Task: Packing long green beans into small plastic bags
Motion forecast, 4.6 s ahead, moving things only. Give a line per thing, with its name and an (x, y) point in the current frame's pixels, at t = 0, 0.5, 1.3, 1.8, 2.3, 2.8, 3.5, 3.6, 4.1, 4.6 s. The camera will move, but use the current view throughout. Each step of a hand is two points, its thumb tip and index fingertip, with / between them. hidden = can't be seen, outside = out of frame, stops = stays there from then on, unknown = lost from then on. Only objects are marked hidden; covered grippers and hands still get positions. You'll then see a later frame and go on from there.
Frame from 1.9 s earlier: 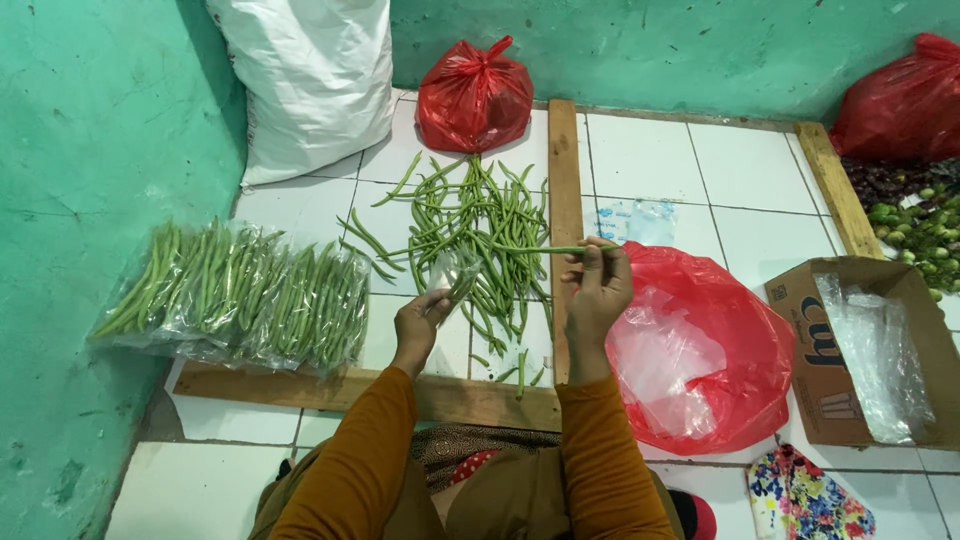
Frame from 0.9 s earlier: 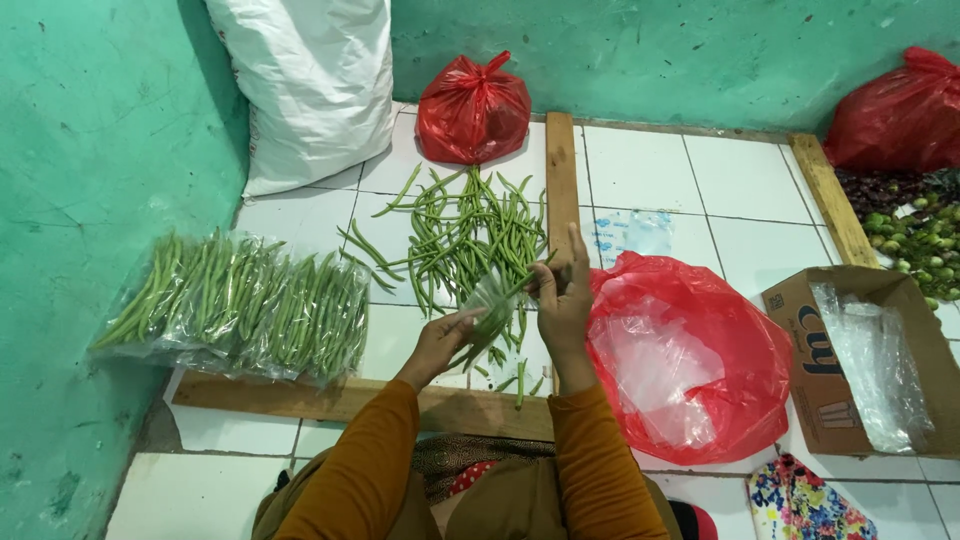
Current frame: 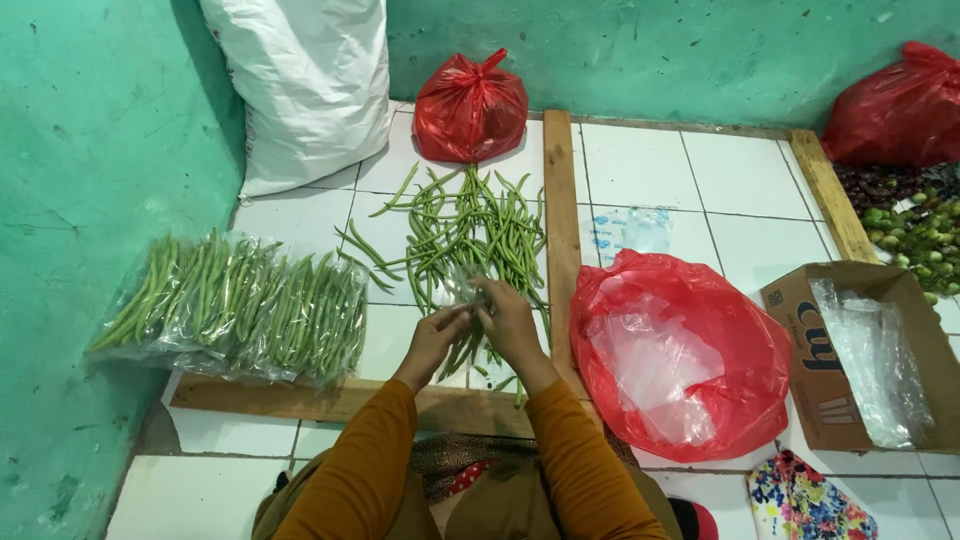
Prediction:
small clear plastic bag of green beans: (468, 309) (447, 287) (434, 287) (430, 285) (426, 285) (432, 283) (441, 287) (444, 287) (463, 297) (479, 312)
long green bean: hidden hidden hidden hidden hidden hidden (526, 273) (543, 260) (535, 262) (529, 273)
left hand: (470, 313)/(471, 303) (459, 318)/(447, 304) (450, 314)/(438, 299) (445, 315)/(434, 301) (444, 312)/(435, 304) (448, 315)/(438, 299) (446, 313)/(443, 299) (445, 313)/(442, 300) (457, 321)/(452, 310) (471, 325)/(468, 314)
right hand: (479, 306)/(470, 282) (494, 288)/(500, 270) (505, 345)/(502, 331) (492, 356)/(491, 337) (480, 354)/(489, 352) (483, 348)/(498, 344) (570, 252)/(567, 248) (601, 253)/(600, 245) (596, 260)/(593, 247) (575, 257)/(570, 244)

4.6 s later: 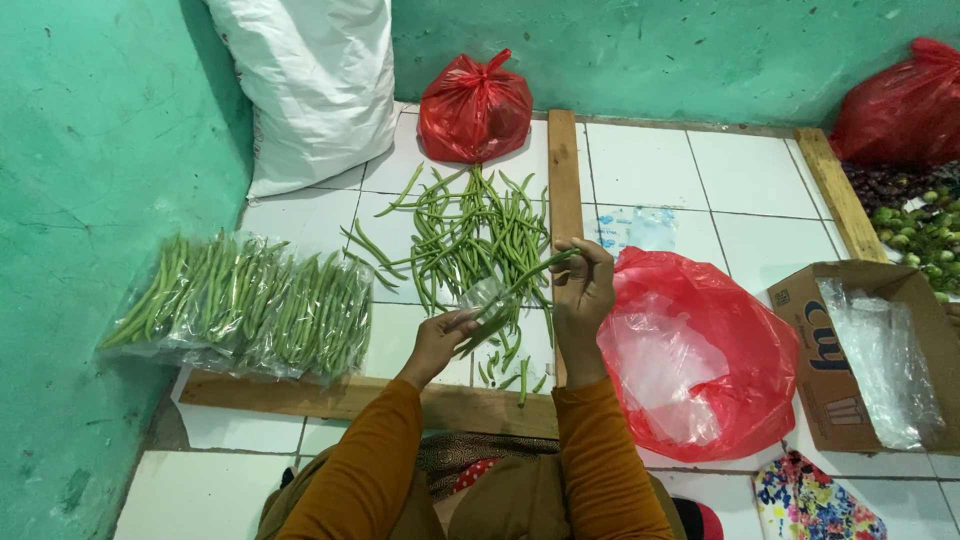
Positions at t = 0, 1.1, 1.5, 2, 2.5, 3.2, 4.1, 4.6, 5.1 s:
small clear plastic bag of green beans: (486, 310) (486, 313) (482, 311) (467, 301) (474, 292) (468, 289) (445, 283) stops
left hand: (477, 323)/(475, 313) (469, 307)/(483, 305) (468, 304)/(481, 305) (453, 297)/(464, 294) (486, 329)/(476, 308) (481, 327)/(473, 310) (457, 311)/(449, 304) stops
right hand: (581, 254)/(576, 242) (502, 276)/(504, 270) (493, 281)/(492, 269) (481, 306)/(490, 297) (489, 296)/(496, 301) (478, 300)/(493, 307) (496, 350)/(497, 340) (499, 354)/(503, 346) (501, 345)/(509, 345)

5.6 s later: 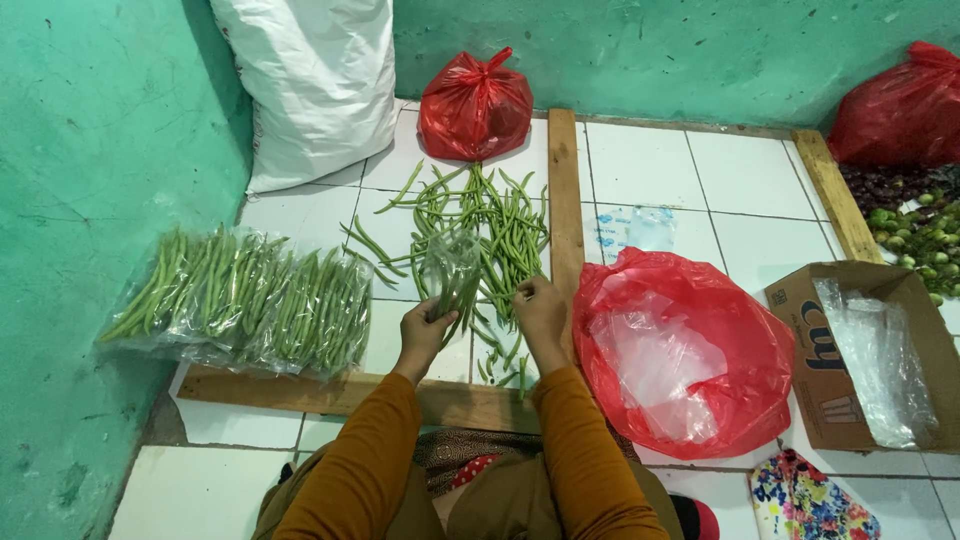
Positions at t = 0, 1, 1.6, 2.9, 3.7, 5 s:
small clear plastic bag of green beans: (453, 276) (477, 290) (485, 302) (496, 302) (493, 299) (469, 284)
long green bean: (504, 291) (571, 247) (571, 257) (539, 272) hidden hidden
left hand: (459, 312)/(451, 300) (470, 327)/(463, 315) (472, 331)/(466, 317) (486, 332)/(483, 318) (483, 323)/(483, 312) (476, 306)/(474, 298)
right hand: (521, 297)/(520, 290) (615, 244)/(631, 234) (622, 249)/(643, 237) (559, 253)/(572, 227) (525, 261)/(520, 257) (485, 287)/(493, 281)

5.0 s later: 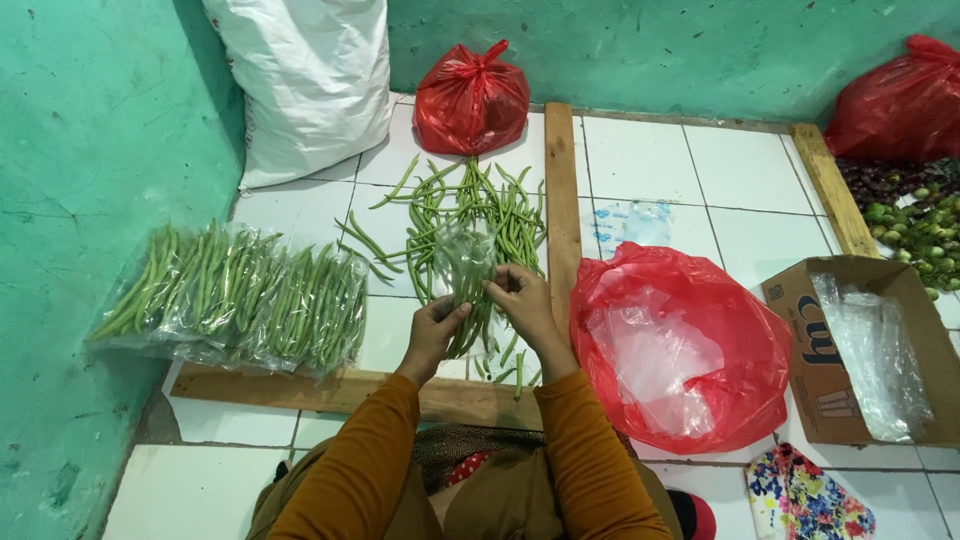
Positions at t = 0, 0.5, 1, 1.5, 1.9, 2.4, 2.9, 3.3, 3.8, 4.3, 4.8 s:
small clear plastic bag of green beans: (466, 282) (471, 285) (477, 286) (478, 284) (464, 283) (463, 281) (446, 280) (435, 279) (422, 276) (425, 272) (433, 271)
left hand: (474, 304)/(472, 296) (463, 301)/(462, 292) (472, 307)/(475, 297) (488, 322)/(480, 303) (478, 313)/(466, 299) (477, 309)/(465, 296) (461, 302)/(451, 295) (447, 297)/(440, 291) (435, 295)/(424, 285) (436, 295)/(428, 286) (445, 300)/(438, 289)
right hand: (482, 285)/(491, 279) (477, 285)/(487, 295) (464, 297)/(475, 301) (463, 297)/(472, 293) (475, 292)/(479, 279) (473, 291)/(478, 279) (491, 283)/(494, 281) (504, 334)/(515, 319) (491, 343)/(498, 337) (481, 344)/(473, 335) (480, 327)/(476, 324)

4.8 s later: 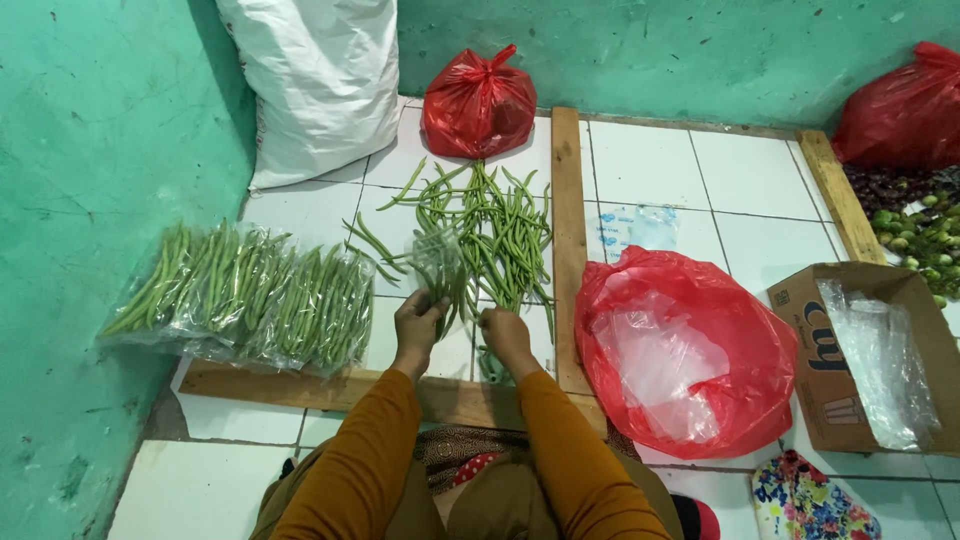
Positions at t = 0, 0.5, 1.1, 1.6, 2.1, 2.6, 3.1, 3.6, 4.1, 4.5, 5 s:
small clear plastic bag of green beans: (439, 272) (450, 277) (483, 292) (494, 299) (493, 307) (466, 291) (469, 285) (520, 259) (520, 260) (520, 259) (506, 272)
long green bean: (475, 310) (534, 244) (539, 250) (528, 263) hidden hidden hidden hidden hidden hidden hidden
long green bean: hidden hidden hidden hidden hidden hidden hidden hidden hidden (468, 264) (370, 169)
left hand: (450, 300)/(443, 290) (454, 304)/(449, 297) (480, 319)/(474, 302) (471, 302)/(478, 296) (476, 305)/(488, 301) (452, 292)/(462, 286) (475, 306)/(454, 274) (470, 305)/(463, 286) (458, 304)/(476, 280) (471, 282)/(476, 283) (322, 160)/(315, 152)
right hand: (485, 328)/(481, 325) (588, 239)/(587, 245) (585, 240)/(582, 239) (546, 244)/(550, 245) (496, 276)/(499, 279) (473, 295)/(493, 262) (472, 289)/(472, 287) (527, 263)/(530, 259) (527, 263)/(529, 259) (526, 266)/(529, 264) (511, 269)/(508, 273)

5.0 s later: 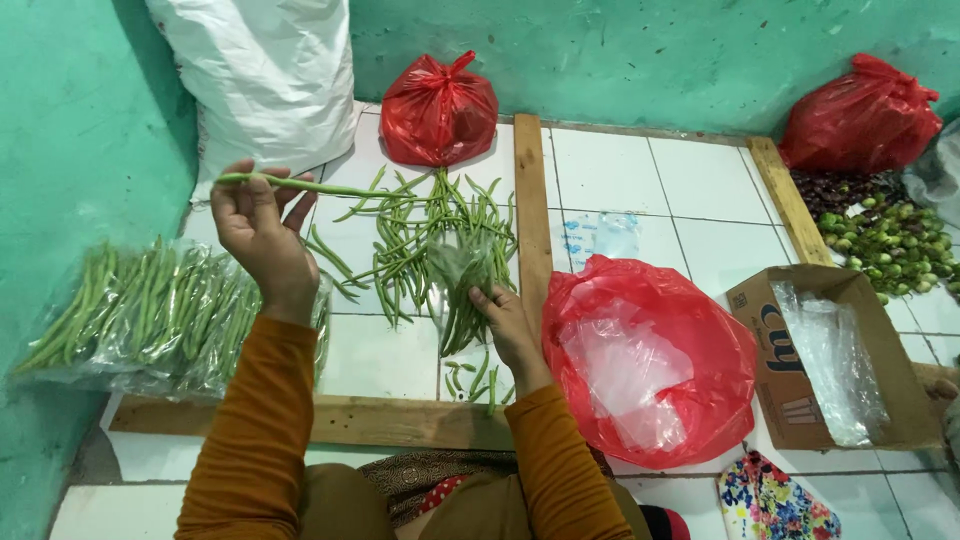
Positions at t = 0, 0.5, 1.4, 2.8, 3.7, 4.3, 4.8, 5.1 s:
small clear plastic bag of green beans: (466, 289) (443, 296) (439, 298) (444, 291) (441, 294) (470, 294) (499, 291) (493, 292)
long green bean: (310, 186) (365, 241) hidden hidden hidden hidden hidden hidden
left hand: (253, 178)/(245, 169) (336, 219)/(338, 204) (413, 264)/(415, 263) (452, 303)/(436, 290) (450, 303)/(437, 286) (459, 320)/(454, 298) (388, 342)/(391, 326) (387, 341)/(399, 321)
right hand: (471, 286)/(469, 290) (446, 298)/(442, 306) (446, 290)/(439, 297) (457, 284)/(453, 286) (453, 288)/(452, 277) (451, 291)/(462, 280) (485, 277)/(501, 273) (480, 279)/(499, 271)

